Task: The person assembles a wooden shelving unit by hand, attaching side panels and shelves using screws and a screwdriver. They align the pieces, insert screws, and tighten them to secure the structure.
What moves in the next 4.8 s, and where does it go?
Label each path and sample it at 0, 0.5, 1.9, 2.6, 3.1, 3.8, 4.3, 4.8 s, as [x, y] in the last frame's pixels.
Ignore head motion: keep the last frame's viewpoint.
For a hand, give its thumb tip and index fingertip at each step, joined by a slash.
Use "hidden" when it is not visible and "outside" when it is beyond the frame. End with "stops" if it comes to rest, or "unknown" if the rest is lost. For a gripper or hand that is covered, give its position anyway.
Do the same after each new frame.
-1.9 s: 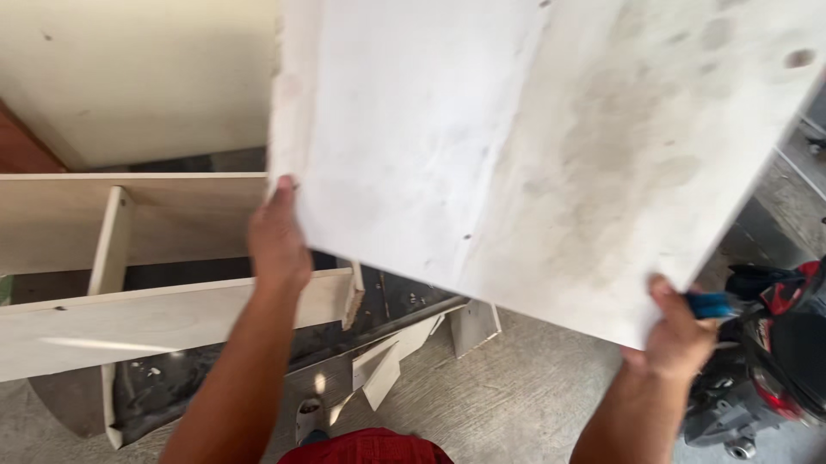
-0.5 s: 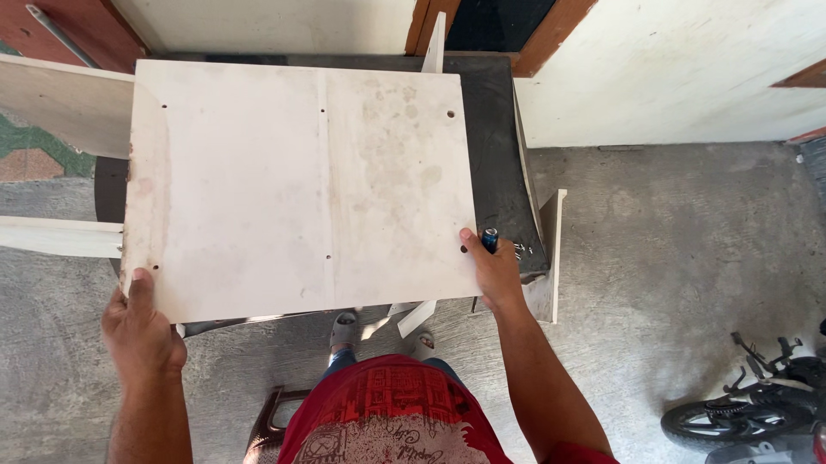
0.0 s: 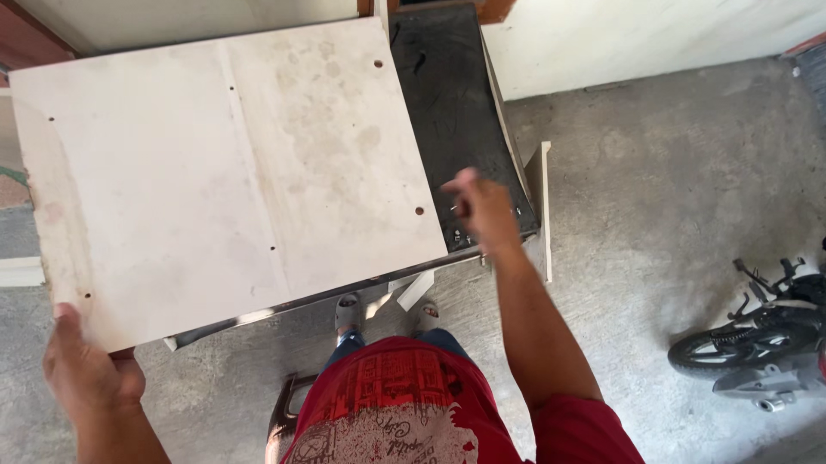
stained white wooden panel: [226, 178] [223, 159] [226, 168] [226, 168] [226, 168] [226, 168] [226, 168] [233, 162]
blue-handled screwdriver: [462, 209] hidden [530, 257] [518, 229] [532, 224] [506, 221] [488, 219] hidden
left hand: [48, 315]/[74, 295] [129, 342]/[181, 315] [263, 324]/[277, 320] [275, 324]/[291, 319] [270, 332]/[287, 326] [288, 321]/[302, 316] [299, 327]/[306, 318] [258, 291]/[210, 257]
right hand: [468, 173]/[449, 195] [515, 219]/[513, 223] [549, 229]/[549, 229] [504, 226]/[508, 226] [491, 207]/[495, 201] [464, 215]/[469, 212] [482, 197]/[478, 199] [467, 209]/[477, 209]

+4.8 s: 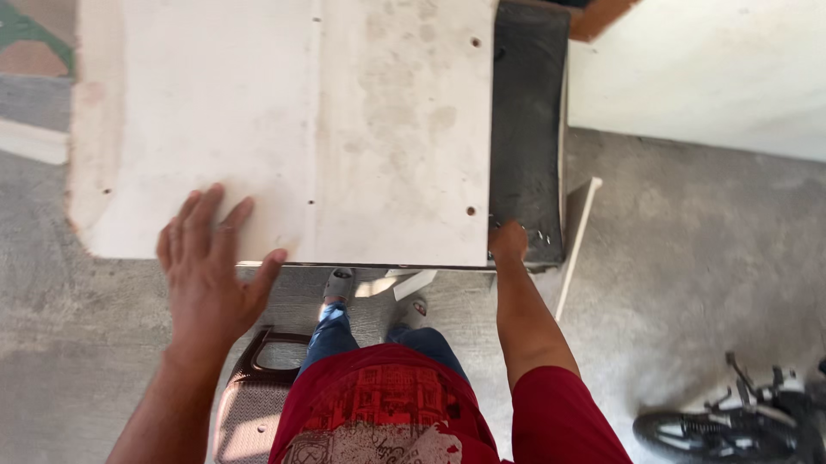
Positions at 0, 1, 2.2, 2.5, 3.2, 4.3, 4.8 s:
stained white wooden panel: [281, 113] [265, 113] [301, 114] [302, 117] [299, 115] [278, 116] [266, 117]
blue-handled screwdriver: hidden hidden [366, 189] [375, 195] [395, 226] [323, 215] [313, 225]
long metal screw: hidden hidden hidden hidden [131, 134] [23, 148] [1, 152]
long metal screw: hidden hidden [346, 168] [352, 169] [292, 169] [256, 176] [255, 178]
long metal screw: hidden hidden hidden [369, 185] [372, 219] [319, 200] [310, 205]
left hand: [280, 253]/[242, 204] [280, 242]/[242, 205] [274, 215]/[264, 166] [318, 201]/[326, 153] [269, 177]/[270, 155] [246, 185]/[236, 177] [245, 184]/[235, 179]
right hand: [494, 227]/[503, 230] [514, 228]/[515, 242] [348, 186]/[356, 164] [364, 207]/[358, 161] [388, 214]/[389, 188] [304, 200]/[304, 180] [297, 205]/[291, 190]

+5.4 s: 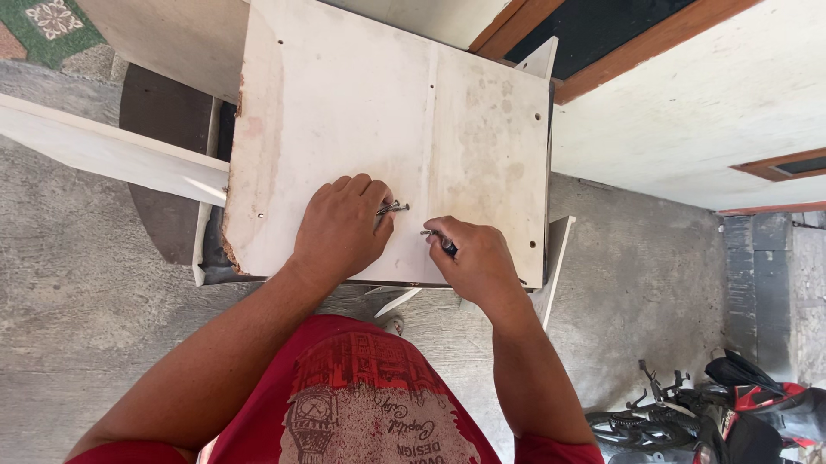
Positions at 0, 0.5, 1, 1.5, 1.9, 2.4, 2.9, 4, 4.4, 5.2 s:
stained white wooden panel: [395, 155] [390, 150] [390, 153] [391, 151] [391, 151] [390, 151] [392, 153] [375, 174] [374, 175] [340, 134]
blue-handled screwdriver: [449, 247] [450, 244] [452, 241] [448, 246] [449, 245] [449, 246] [496, 243] [266, 216] [289, 216] [275, 228]
long metal screw: [385, 210] [344, 188] stops
long metal screw: hidden hidden hidden hidden hidden hidden [461, 234] [241, 229] [258, 212] [241, 210]
left hand: [389, 216]/[382, 203] [397, 329]/[387, 322] [395, 261]/[400, 252] [393, 271]/[402, 267] [394, 274]/[406, 267] [393, 273]/[405, 265] [395, 273]/[409, 277] [243, 246]/[247, 219] [249, 252]/[256, 226] [255, 242]/[270, 229]
right hand: [428, 237]/[428, 229] [427, 232]/[430, 224] [424, 236]/[439, 231] [422, 234]/[430, 230] [431, 234]/[433, 227] [425, 238]/[430, 223] [475, 236]/[477, 226] [245, 218]/[243, 209] [268, 215]/[261, 203] [253, 212]/[248, 203]

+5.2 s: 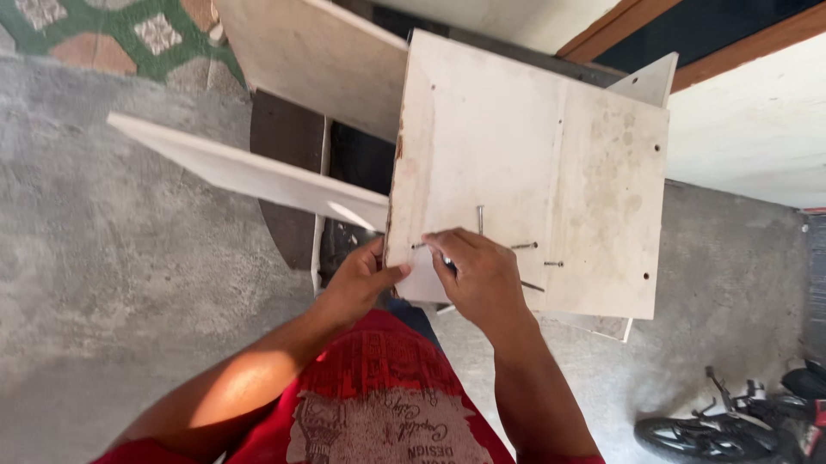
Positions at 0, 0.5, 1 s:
blue-handled screwdriver: [450, 263] [520, 273] [521, 266]

